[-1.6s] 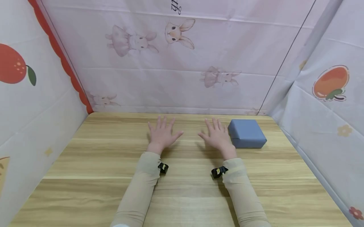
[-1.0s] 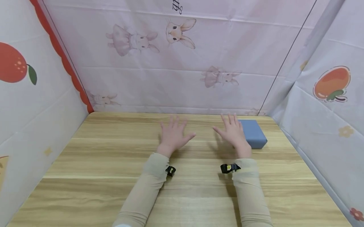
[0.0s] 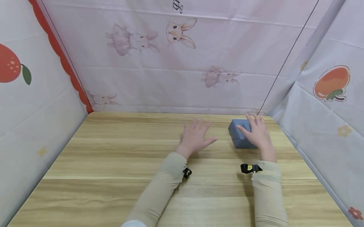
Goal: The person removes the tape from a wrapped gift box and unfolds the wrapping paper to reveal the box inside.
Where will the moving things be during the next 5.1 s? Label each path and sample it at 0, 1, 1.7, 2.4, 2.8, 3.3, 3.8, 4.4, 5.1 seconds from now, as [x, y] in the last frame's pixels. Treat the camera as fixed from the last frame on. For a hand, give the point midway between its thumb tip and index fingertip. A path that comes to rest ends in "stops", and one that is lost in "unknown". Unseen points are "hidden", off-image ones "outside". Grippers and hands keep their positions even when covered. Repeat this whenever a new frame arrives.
blue wrapped gift box: [246, 133] [246, 133] [247, 133] [239, 133] [232, 133] [225, 135] [216, 134] [207, 136] [198, 138]
left hand: [211, 130] [234, 136] [238, 140] [230, 139] [223, 138] [214, 139] [205, 139] [195, 141] [184, 143]
right hand: [239, 120] [254, 130] [253, 131] [243, 132] [236, 133] [230, 136] [221, 136] [212, 138] [203, 141]

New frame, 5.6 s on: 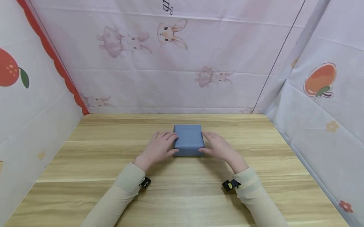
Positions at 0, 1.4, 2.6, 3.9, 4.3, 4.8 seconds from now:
left hand: [176, 143] [175, 141] [176, 136] [174, 135] [174, 137] [173, 139]
right hand: [198, 140] [198, 139] [202, 130] [200, 131] [198, 132] [198, 137]

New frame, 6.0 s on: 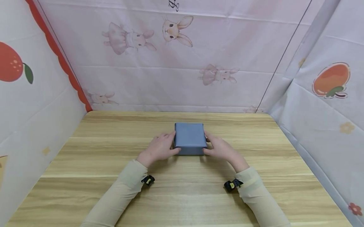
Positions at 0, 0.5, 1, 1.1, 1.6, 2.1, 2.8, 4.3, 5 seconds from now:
right hand: [200, 139] [202, 141] [202, 139] [203, 138] [205, 133] [200, 132] [190, 128] [188, 127] [188, 126]

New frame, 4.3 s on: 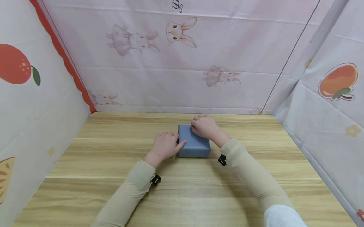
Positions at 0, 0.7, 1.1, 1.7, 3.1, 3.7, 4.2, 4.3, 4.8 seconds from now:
right hand: [190, 127] [191, 126] [191, 126] [191, 123] [200, 123] [205, 131] [204, 136] stops

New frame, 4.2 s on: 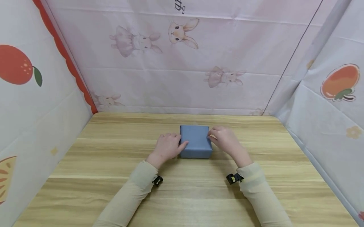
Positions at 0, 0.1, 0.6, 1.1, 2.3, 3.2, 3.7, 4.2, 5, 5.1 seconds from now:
right hand: [205, 136] [206, 137] [205, 137] [205, 136] [205, 137] [210, 135] [212, 137] [217, 137] [215, 132] [213, 134]

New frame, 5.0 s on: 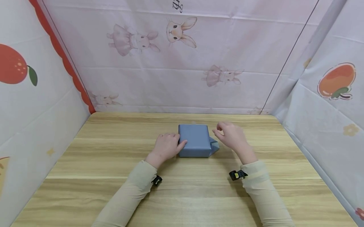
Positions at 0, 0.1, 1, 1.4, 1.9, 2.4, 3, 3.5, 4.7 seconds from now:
left hand: [179, 141] [179, 141] [178, 138] [178, 135] [177, 134] [175, 135] [168, 134] [164, 137] [162, 132]
right hand: [213, 131] [211, 133] [205, 136] stops

